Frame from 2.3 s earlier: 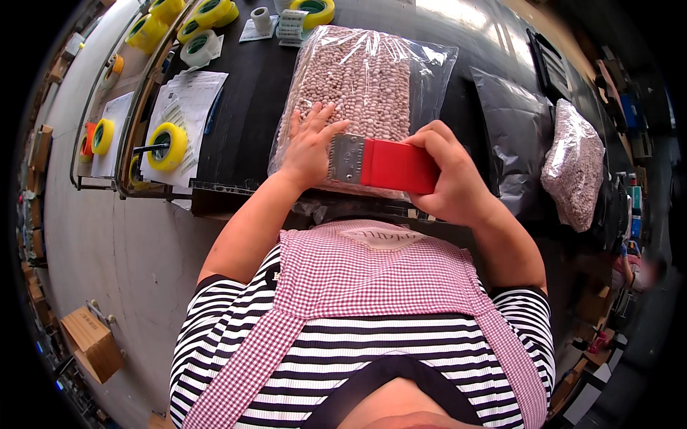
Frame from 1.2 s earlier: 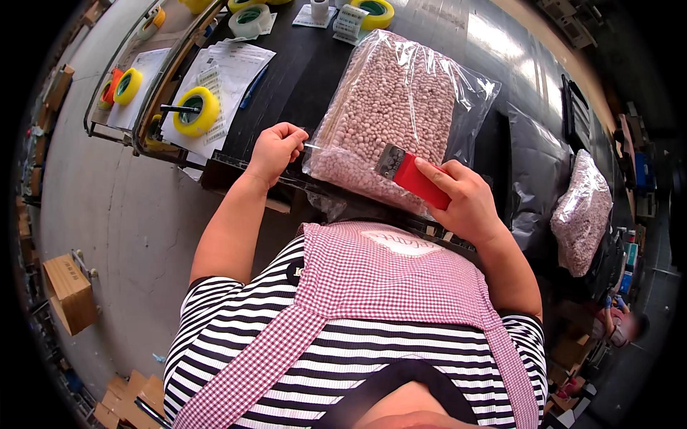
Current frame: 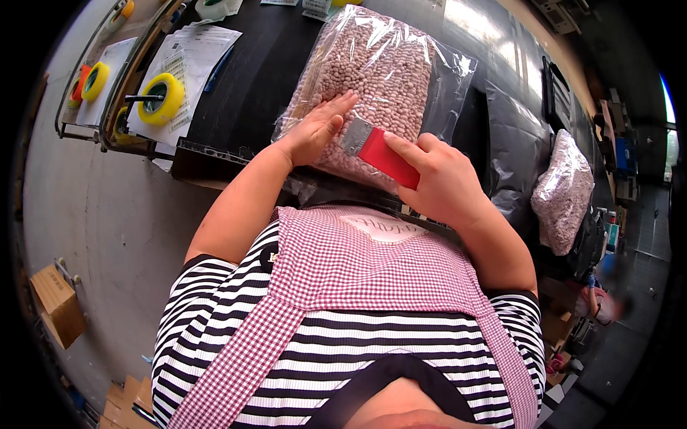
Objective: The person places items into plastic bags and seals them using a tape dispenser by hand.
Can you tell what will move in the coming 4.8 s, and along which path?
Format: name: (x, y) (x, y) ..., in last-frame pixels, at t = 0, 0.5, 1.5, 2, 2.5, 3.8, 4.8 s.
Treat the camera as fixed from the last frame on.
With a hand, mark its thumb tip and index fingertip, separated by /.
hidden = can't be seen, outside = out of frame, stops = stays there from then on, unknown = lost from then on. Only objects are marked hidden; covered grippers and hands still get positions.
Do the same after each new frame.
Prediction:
red tape dispenser with tape roll: (386, 157) (473, 211) (482, 179) (474, 172) stops
left hand: (346, 121)/(355, 97) (352, 136)/(352, 100) (344, 132)/(351, 97) (351, 175)/(351, 196) (269, 125)/(260, 124) (348, 106)/(347, 68) (350, 115)/(346, 77)
right hand: (405, 183)/(390, 140) (483, 236)/(476, 197) (491, 179)/(493, 168) (461, 124)/(465, 104) (349, 148)/(363, 121) (370, 100)/(392, 69) (369, 109)/(388, 83)

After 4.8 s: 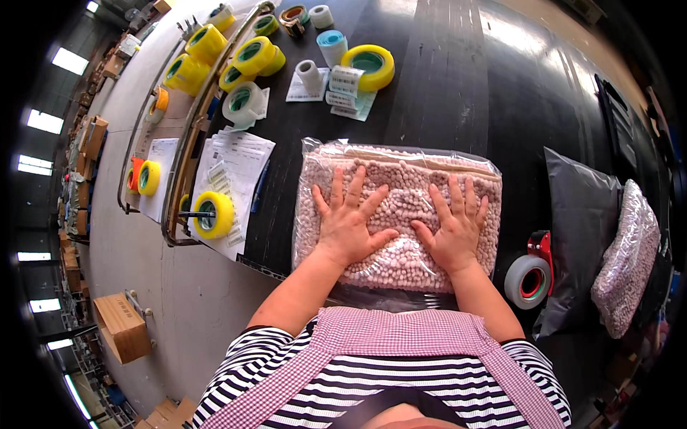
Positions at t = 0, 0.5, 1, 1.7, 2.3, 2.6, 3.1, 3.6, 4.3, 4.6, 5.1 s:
left hand: (395, 234)/(386, 191) (392, 235)/(384, 191) (393, 235)/(383, 193) (393, 234)/(383, 193) (393, 233)/(382, 192) (393, 221)/(382, 178) (289, 281)/(308, 283) (292, 287)/(303, 285) (310, 308)/(273, 254) (307, 231)/(298, 229) (304, 207)/(281, 198)

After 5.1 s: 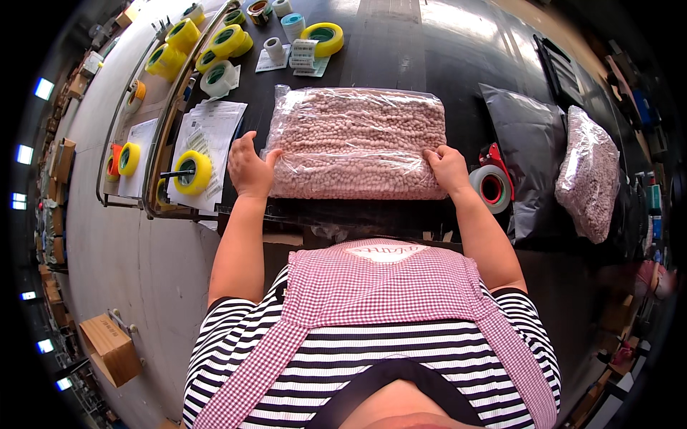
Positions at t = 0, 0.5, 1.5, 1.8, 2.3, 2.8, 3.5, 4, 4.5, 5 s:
left hand: (275, 145)/(256, 137) (346, 160)/(322, 111) (343, 170)/(322, 122) (343, 172)/(323, 124) stops
right hand: (425, 152)/(434, 161) (435, 157)/(445, 142) (355, 133)/(367, 103) (354, 134)/(367, 105) (354, 134)/(365, 108) stops

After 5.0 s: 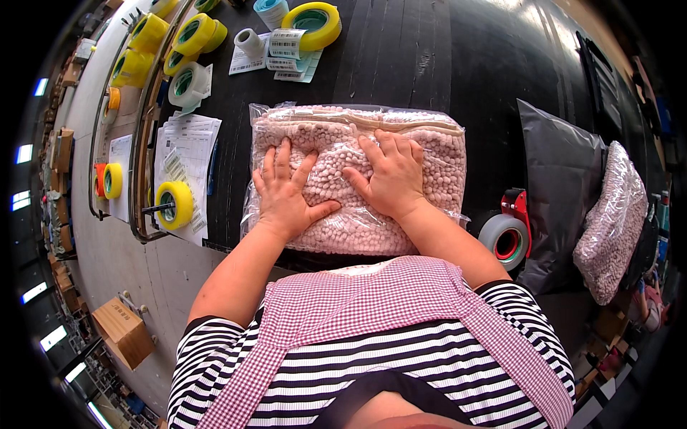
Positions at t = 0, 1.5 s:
left hand: (337, 207)/(314, 156) (307, 191)/(287, 135)
right hand: (348, 171)/(364, 138) (411, 173)/(421, 130)

